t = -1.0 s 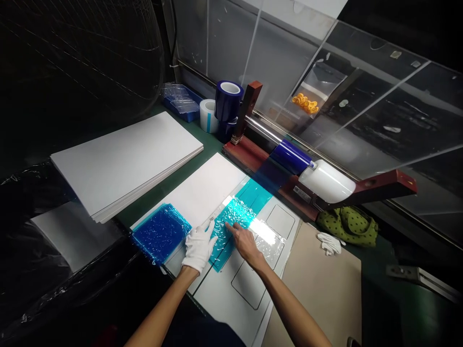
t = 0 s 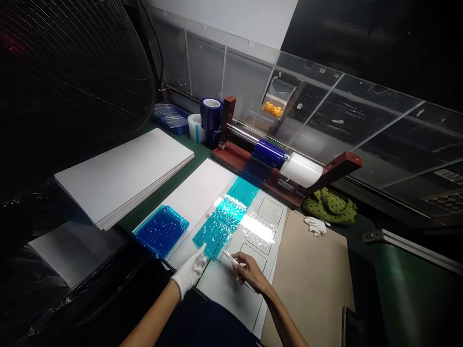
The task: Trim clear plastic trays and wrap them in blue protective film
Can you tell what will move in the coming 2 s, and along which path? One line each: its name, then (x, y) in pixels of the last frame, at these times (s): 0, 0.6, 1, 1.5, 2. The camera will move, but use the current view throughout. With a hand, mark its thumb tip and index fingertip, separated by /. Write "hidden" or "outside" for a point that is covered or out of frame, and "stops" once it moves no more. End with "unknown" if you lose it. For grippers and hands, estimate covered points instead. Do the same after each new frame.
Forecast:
slim metal craft knife: (231, 259) (242, 266) (238, 266) (277, 268) (276, 255)
tray wrapped in blue film: (212, 236) (175, 237) (163, 230) (160, 224) (160, 224)
left hand: (203, 247)/(206, 249) (164, 258)/(163, 255) (148, 247)/(148, 246) (236, 254)/(233, 231) (262, 255)/(269, 228)
right hand: (233, 265)/(229, 260) (244, 272)/(241, 263) (240, 274)/(238, 265) (282, 273)/(277, 268) (281, 261)/(276, 258)

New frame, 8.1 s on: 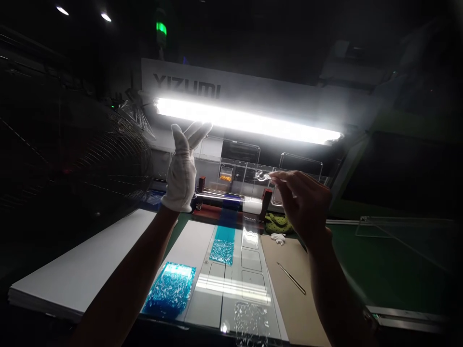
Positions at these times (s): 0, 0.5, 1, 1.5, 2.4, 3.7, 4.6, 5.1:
clear plastic tray: (228, 172) (245, 157) (225, 192) (203, 279) (191, 299) (214, 301) (245, 266) hidden
clear plastic tray: (299, 179) (332, 184) (295, 203) (250, 291) (245, 299) (258, 293) (277, 247) (274, 246)
clear plastic sprue: (263, 176) (292, 165) (263, 194) (228, 268) (217, 288) hidden hidden hidden
right hand: (273, 182)/(268, 180) (307, 174)/(298, 169) (273, 204)/(266, 203) (235, 269)/(233, 276) outside/(237, 265) (267, 329)/(251, 256) (277, 258)/(284, 233) (274, 252)/(275, 238)

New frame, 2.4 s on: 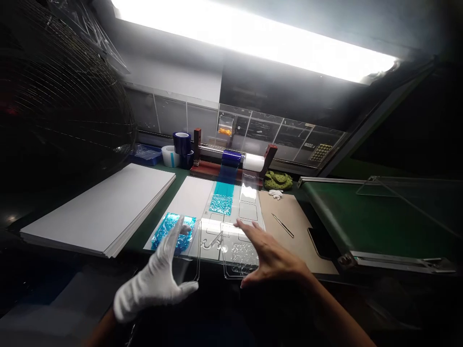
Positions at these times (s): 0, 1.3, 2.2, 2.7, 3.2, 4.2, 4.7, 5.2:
slim metal craft knife: (283, 226) (283, 226) (283, 226) (283, 226) (281, 223) (248, 268) (246, 279) (277, 235)
clear plastic tray: (184, 253) (207, 254) (232, 235) hidden hidden (233, 291) (232, 288) (205, 254)
clear plastic tray: (240, 251) (254, 245) (274, 203) (270, 201) stops
left hand: (199, 278)/(182, 220) (202, 263)/(220, 222) (244, 227)/(230, 204) unknown
right hand: (241, 291)/(234, 222) (260, 273)/(250, 214) (273, 211)/(283, 190) (269, 206)/(272, 194) (278, 212)/(275, 215) outside/(244, 286) outside/(251, 303) (280, 240)/(274, 234)

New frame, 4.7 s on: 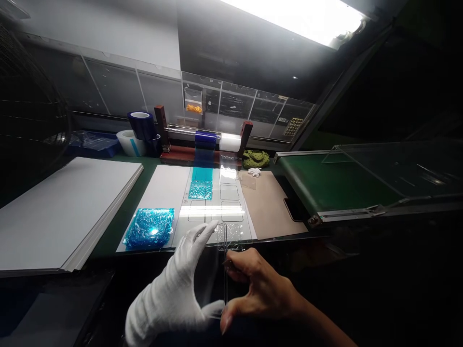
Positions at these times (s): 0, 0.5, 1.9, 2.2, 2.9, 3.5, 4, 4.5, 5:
slim metal craft knife: (229, 262) (257, 211) (267, 220) stops
clear plastic tray: (218, 270) (188, 243) (231, 209) (231, 213) stops
clear plastic tray: (248, 180) (248, 180) (248, 180) (248, 180) (246, 177) (249, 189) (230, 239) (212, 250) (217, 251)
clear plastic sprue: hidden hidden hidden hidden hidden (249, 184) (243, 223) (224, 236) (232, 237)
left hand: (224, 299)/(217, 223) (203, 257)/(183, 221) (203, 240)/(234, 241) (205, 242)/(235, 241) (215, 224)/(237, 225) (244, 230)/(224, 214) (232, 249)/(219, 211) (214, 265)/(214, 232) (221, 268)/(225, 229)
right hand: outside/(234, 285) (259, 216)/(254, 211) (234, 215)/(234, 192) (231, 215)/(229, 195) (243, 177)/(246, 173) (255, 180)/(252, 182) (261, 208)/(251, 213) (225, 232)/(224, 241) (233, 231)/(229, 242)

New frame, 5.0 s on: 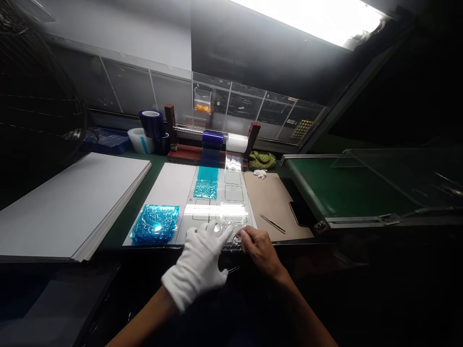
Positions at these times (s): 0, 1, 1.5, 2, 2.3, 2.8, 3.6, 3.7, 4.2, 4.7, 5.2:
slim metal craft knife: (273, 224) (273, 224) (273, 224) (273, 224) (266, 217) (248, 219) (224, 269) (224, 272) (225, 276) (248, 254) (271, 211)
clear plastic tray: (221, 251) (219, 257) (200, 253) (192, 249) (189, 247) (209, 247) (216, 282) (215, 282) (215, 283) (216, 273) (201, 269)
clear plastic sprue: (237, 237) (267, 238) hidden hidden hidden hidden hidden hidden hidden hidden hidden
left hand: (225, 268)/(230, 229) (225, 281)/(215, 231) (202, 250)/(198, 229) unknown
right hand: (238, 231)/(234, 242) (268, 228)/(267, 231) (339, 265)/(336, 265) (295, 236)/(296, 237) (267, 216)/(268, 214) (250, 216)/(245, 225) outside/(229, 286) outside/(227, 289) (215, 337)/(237, 292) (233, 276)/(250, 265) (274, 216)/(273, 208)

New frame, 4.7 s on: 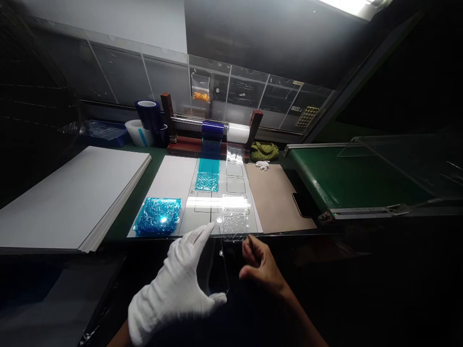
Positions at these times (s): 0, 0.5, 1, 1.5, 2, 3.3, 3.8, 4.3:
slim metal craft knife: (250, 245) (273, 203) (277, 211) stops
clear plastic tray: (216, 265) (202, 260) (219, 228) (237, 206) (236, 184) stops
left hand: (221, 290)/(213, 223) (215, 254)/(189, 224) (221, 228)/(199, 204) (224, 215)/(197, 197) (221, 223)/(196, 218) unknown
right hand: (234, 268)/(251, 257) (276, 208)/(275, 199) (215, 253)/(224, 215) (236, 213)/(241, 186) (240, 190)/(241, 169) (248, 196)/(252, 179) (243, 187)/(243, 179) (216, 191)/(217, 202)

